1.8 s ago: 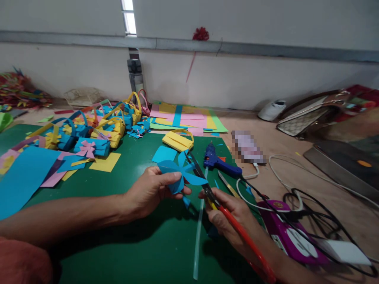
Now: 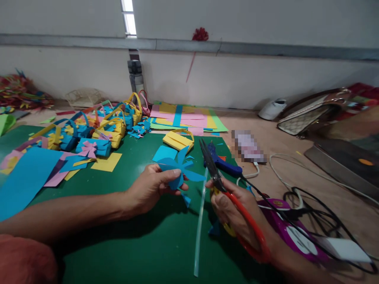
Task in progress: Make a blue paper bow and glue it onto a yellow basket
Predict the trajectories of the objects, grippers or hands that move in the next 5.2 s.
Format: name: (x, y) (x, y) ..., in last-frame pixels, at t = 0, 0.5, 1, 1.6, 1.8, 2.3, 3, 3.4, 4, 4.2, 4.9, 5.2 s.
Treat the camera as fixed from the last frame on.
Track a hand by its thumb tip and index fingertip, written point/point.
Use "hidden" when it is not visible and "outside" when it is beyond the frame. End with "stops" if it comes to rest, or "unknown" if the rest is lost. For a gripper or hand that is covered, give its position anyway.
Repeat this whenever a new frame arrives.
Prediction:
blue paper bow cutout: (180, 169) (159, 153) (166, 165) (170, 207) (176, 230) (174, 218) (173, 201) stops
scissors with red and yellow handles: (220, 189) (182, 175) (147, 164) stops
blue hot glue gun with glue stick: (217, 160) (217, 160) (217, 160) (217, 160) (217, 160) (217, 160) (217, 160) (217, 160) (217, 160) (217, 160) (209, 159) (231, 138)
left hand: (185, 169)/(183, 176) (165, 153)/(163, 160) (170, 167)/(170, 173) (174, 191)/(175, 192) (174, 197)/(175, 195) (170, 209)/(173, 198) (166, 204)/(165, 199) (167, 220)/(161, 210) (169, 225)/(168, 209) (169, 222)/(168, 209) (166, 220)/(155, 213) (167, 217)/(162, 209)
right hand: (209, 191)/(205, 187) (171, 182)/(172, 174) (173, 145)/(168, 158) (195, 166)/(195, 172) (195, 170)/(197, 173) (184, 201)/(186, 197) (187, 197)/(184, 195) (197, 197)/(190, 199) (195, 207)/(191, 209) (217, 175)/(213, 173) (224, 171)/(215, 159) (228, 155)/(226, 143)

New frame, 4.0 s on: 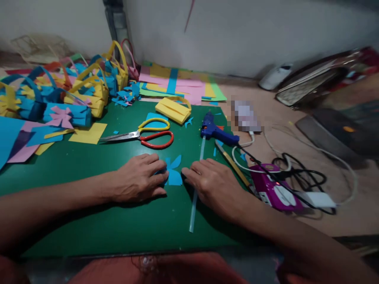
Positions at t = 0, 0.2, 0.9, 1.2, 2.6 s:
blue hot glue gun with glue stick: (211, 129) (211, 129) (209, 128) (242, 96) (209, 170)
left hand: (167, 192)/(165, 177) (168, 189)/(165, 178) (165, 187)/(152, 183) (165, 185)/(159, 178) (168, 195)/(162, 178)
right hand: (193, 174)/(189, 176) (218, 142)/(214, 140) (224, 139)/(215, 127) (235, 118)/(234, 104) (211, 184)/(206, 194)

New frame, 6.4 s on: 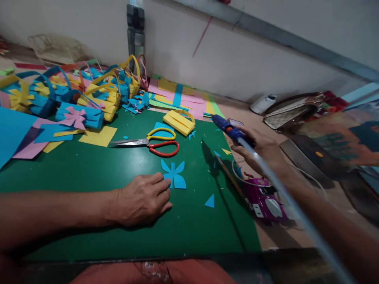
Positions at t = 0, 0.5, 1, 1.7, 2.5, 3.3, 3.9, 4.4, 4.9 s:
blue hot glue gun with glue stick: (231, 130) (208, 145) (204, 140) stops
left hand: (173, 202)/(167, 194) (172, 202)/(168, 195) (173, 203)/(167, 194) (172, 200)/(168, 193) (166, 187)/(167, 186) stops
right hand: (230, 145)/(224, 130) (226, 154)/(215, 140) (196, 154)/(190, 153) (182, 160)/(184, 166) (183, 173)/(177, 173) (180, 172)/(179, 171) (181, 174)/(181, 173) (180, 175)/(182, 171) (183, 170)/(185, 170)

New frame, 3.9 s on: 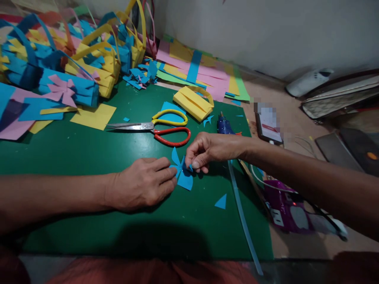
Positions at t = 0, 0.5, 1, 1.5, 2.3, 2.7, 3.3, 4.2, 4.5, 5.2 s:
blue paper bow cutout: (182, 169) (181, 169) (182, 169) (182, 170) (183, 172) (184, 172) (186, 175) (186, 173) stops
left hand: (173, 185)/(171, 183) (173, 184)/(171, 182) (173, 184)/(173, 182) (174, 186)/(176, 180) (178, 194)/(178, 178) (178, 194)/(177, 177) (187, 190)/(184, 175) (189, 189)/(184, 175) (182, 172)/(186, 164) (179, 192)/(179, 187)
right hand: (192, 172)/(191, 169) (191, 172)/(193, 166) (194, 166)/(197, 167) (195, 166)/(193, 169) (194, 165)/(193, 170) (193, 164)/(192, 168) (193, 166)/(190, 169) (205, 180)/(192, 177) (205, 179)/(192, 175) (203, 169)/(192, 171)

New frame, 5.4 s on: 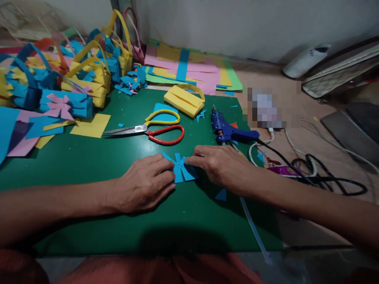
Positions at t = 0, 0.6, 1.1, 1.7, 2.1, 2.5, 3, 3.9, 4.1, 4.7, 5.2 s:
left hand: (175, 183)/(172, 182) (167, 156)/(176, 158) (163, 158)/(176, 159) (164, 158)/(176, 160) (164, 159)/(175, 160) (165, 159)/(174, 160) (165, 159)/(174, 160) (169, 158)/(168, 163) stops
right hand: (199, 162)/(187, 165) (200, 161)/(185, 165) (200, 160)/(190, 164) (193, 164)/(189, 167) (188, 161)/(180, 160) (185, 163)/(185, 165) (189, 164)/(192, 167) (193, 162)/(197, 165) (190, 162)/(197, 166) (193, 163)/(196, 167) (188, 161)/(195, 164)

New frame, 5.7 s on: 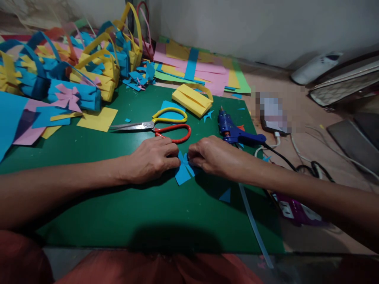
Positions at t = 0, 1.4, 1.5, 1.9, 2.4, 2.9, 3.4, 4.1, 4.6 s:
blue paper bow cutout: (184, 168) (184, 168) (184, 168) (184, 169) (184, 170) (185, 167) (186, 166) (189, 165) (188, 161)
left hand: (176, 158)/(175, 164) (176, 159)/(175, 165) (175, 158)/(175, 164) (175, 158)/(175, 164) (175, 159)/(174, 164) (175, 159)/(174, 164) (174, 158)/(174, 163) (178, 195)/(180, 198) (177, 166)/(177, 166)
right hand: (196, 161)/(199, 167) (195, 159)/(193, 159) (194, 159)/(193, 160) (195, 158)/(189, 163) (193, 159)/(191, 164) (195, 158)/(195, 162) (200, 164)/(203, 166) (200, 152)/(197, 155) (203, 161)/(203, 159)

